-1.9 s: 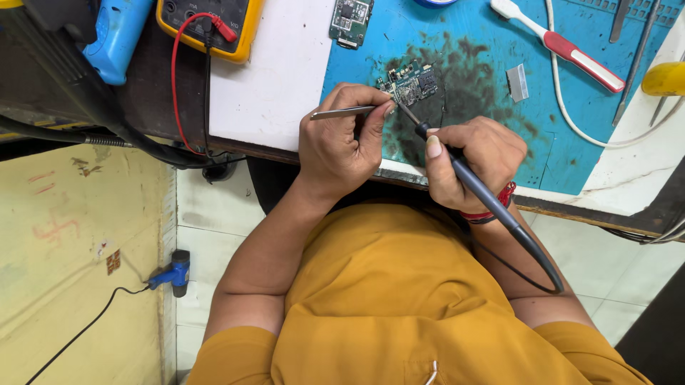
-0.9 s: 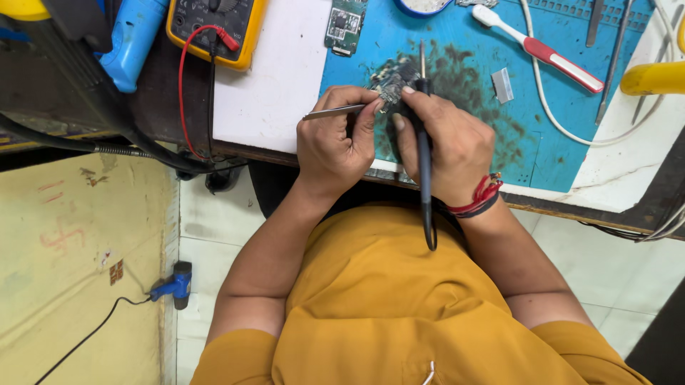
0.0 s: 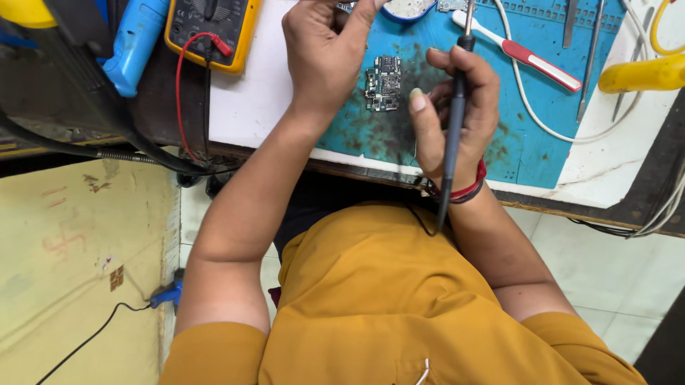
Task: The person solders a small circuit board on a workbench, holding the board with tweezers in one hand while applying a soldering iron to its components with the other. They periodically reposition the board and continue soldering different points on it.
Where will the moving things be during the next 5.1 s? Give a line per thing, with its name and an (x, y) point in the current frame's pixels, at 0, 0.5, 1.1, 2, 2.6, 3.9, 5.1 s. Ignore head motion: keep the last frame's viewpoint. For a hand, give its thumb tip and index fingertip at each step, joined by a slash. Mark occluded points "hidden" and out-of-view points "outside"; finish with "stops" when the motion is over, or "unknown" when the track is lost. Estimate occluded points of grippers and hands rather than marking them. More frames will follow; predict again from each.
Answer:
grey-handled soldering iron: (457, 107) (459, 111) (509, 121) (488, 141) (484, 140) (480, 141) (444, 146)
metal tweezers: (349, 5) (350, 7) (323, 64) (349, 99) (353, 98) (349, 97) (319, 104)
left hand: outside outside/(388, 1) (370, 55)/(370, 50) (385, 97)/(379, 95) (386, 95)/(380, 95) (385, 94)/(379, 94) (359, 102)/(353, 92)
right hand: (415, 94)/(454, 57) (418, 96)/(454, 64) (481, 94)/(484, 79) (449, 114)/(451, 118) (444, 114)/(446, 116) (439, 117)/(443, 115) (419, 126)/(428, 93)

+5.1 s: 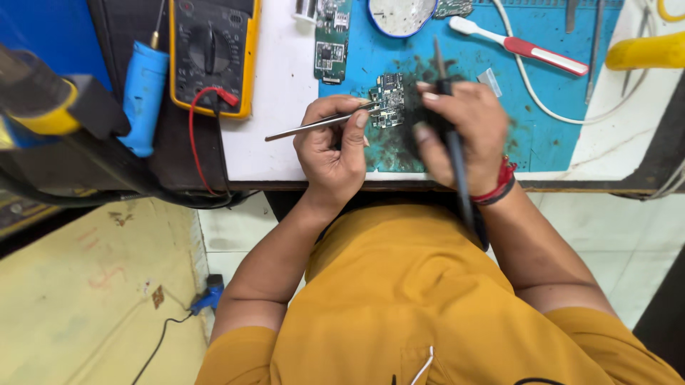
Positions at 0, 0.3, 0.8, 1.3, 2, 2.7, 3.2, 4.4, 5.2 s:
grey-handled soldering iron: (454, 144) (416, 133) (447, 101) (487, 107) (452, 139) (453, 143) (455, 143) (456, 144) (418, 122)
metal tweezers: (324, 122) (317, 116) (311, 93) (322, 76) (334, 105) stops
left hand: (363, 113)/(356, 105) (350, 110)/(341, 100) (346, 82)/(338, 72) (364, 74)/(357, 69) (365, 97)/(359, 96) stops
right hand: (425, 126)/(431, 96) (395, 127)/(395, 83) (416, 72)/(452, 28) (448, 87)/(448, 84) (412, 122)/(419, 114) (415, 122)/(422, 118) (418, 123)/(424, 119) (420, 124)/(425, 119) (410, 110)/(391, 73)

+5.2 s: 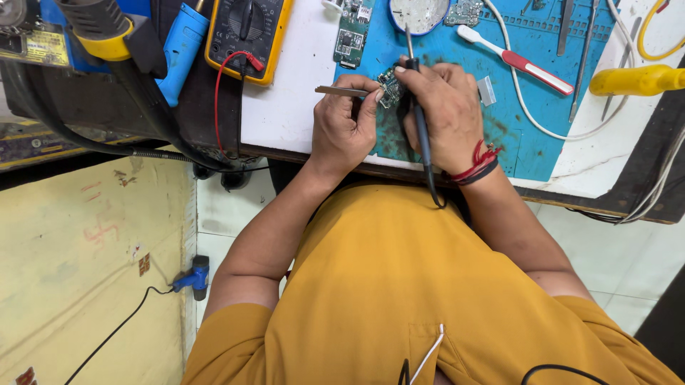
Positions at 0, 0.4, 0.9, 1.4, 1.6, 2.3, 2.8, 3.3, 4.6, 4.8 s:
grey-handled soldering iron: (421, 120) (433, 117) (455, 146) (453, 144) (452, 144) (450, 145) (449, 145) (450, 140) (445, 150) (445, 151)
right hand: (415, 109)/(402, 70) (406, 95)/(423, 66) (428, 118)/(433, 118) (423, 117)/(429, 115) (421, 118)/(428, 116) (420, 120)/(428, 119) (420, 120)/(427, 119) (416, 115)/(432, 104) (420, 124)/(423, 121) (420, 125)/(423, 120)

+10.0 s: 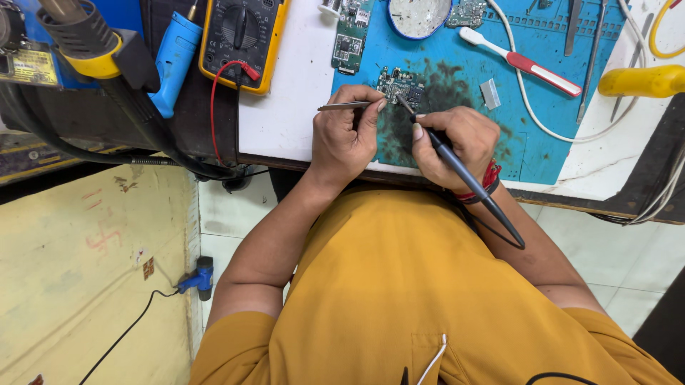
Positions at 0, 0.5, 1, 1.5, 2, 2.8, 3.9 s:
grey-handled soldering iron: (445, 153) (445, 153) (445, 153) (444, 154) (444, 152) (427, 120) (445, 119)
metal tweezers: (353, 105) (353, 105) (354, 105) (354, 105) (354, 105) (335, 97) (361, 34)
left hand: (382, 102)/(377, 98) (383, 101)/(376, 97) (383, 101)/(376, 97) (383, 101)/(376, 99) (384, 101)/(377, 99) (371, 91)/(366, 84) (392, 27)/(393, 20)
right hand: (420, 125)/(424, 121) (419, 126)/(425, 122) (421, 127)/(425, 121) (419, 127)/(423, 123) (421, 127)/(425, 121) (405, 101)/(416, 70) (415, 97)/(431, 72)

